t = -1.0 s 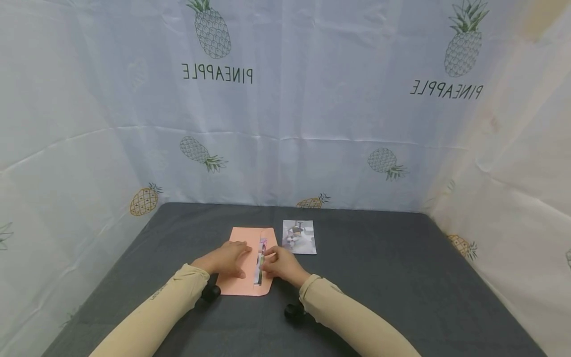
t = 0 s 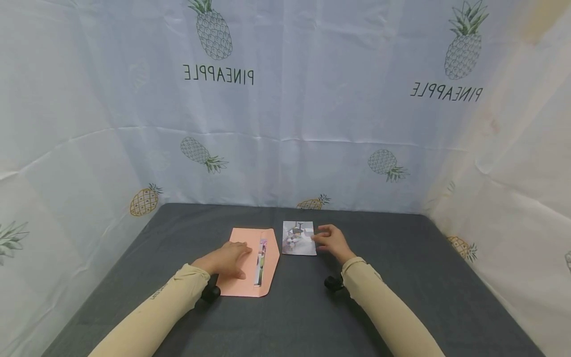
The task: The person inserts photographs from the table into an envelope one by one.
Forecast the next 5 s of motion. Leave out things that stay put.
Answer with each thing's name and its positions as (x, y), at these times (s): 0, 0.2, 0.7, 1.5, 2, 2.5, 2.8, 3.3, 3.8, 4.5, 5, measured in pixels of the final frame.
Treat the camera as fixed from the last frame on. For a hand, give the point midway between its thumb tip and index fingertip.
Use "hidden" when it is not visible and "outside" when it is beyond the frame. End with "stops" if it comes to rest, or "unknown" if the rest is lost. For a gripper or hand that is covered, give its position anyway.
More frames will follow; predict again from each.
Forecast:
small grey-toned photograph: (299, 238) (299, 238) (299, 238) (298, 237) (298, 237) (300, 238) (302, 237) (300, 233) (290, 242) (283, 246) (282, 246)
right hand: (316, 235) (316, 238) (313, 243) (311, 247) (310, 246) (314, 242) (316, 241) (314, 237) (304, 244) (295, 247) (293, 246)

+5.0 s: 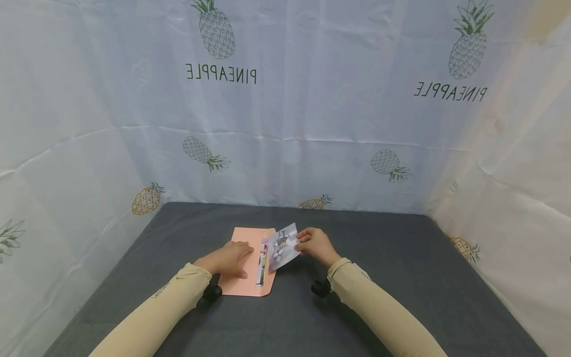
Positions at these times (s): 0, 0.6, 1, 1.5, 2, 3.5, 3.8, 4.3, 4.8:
small grey-toned photograph: (284, 246) (282, 252) (279, 257) (275, 259) (272, 259) (270, 262) (268, 263) stops
right hand: (295, 246) (292, 252) (289, 256) (286, 259) (282, 260) (274, 260) (271, 262) (267, 265) (266, 266)

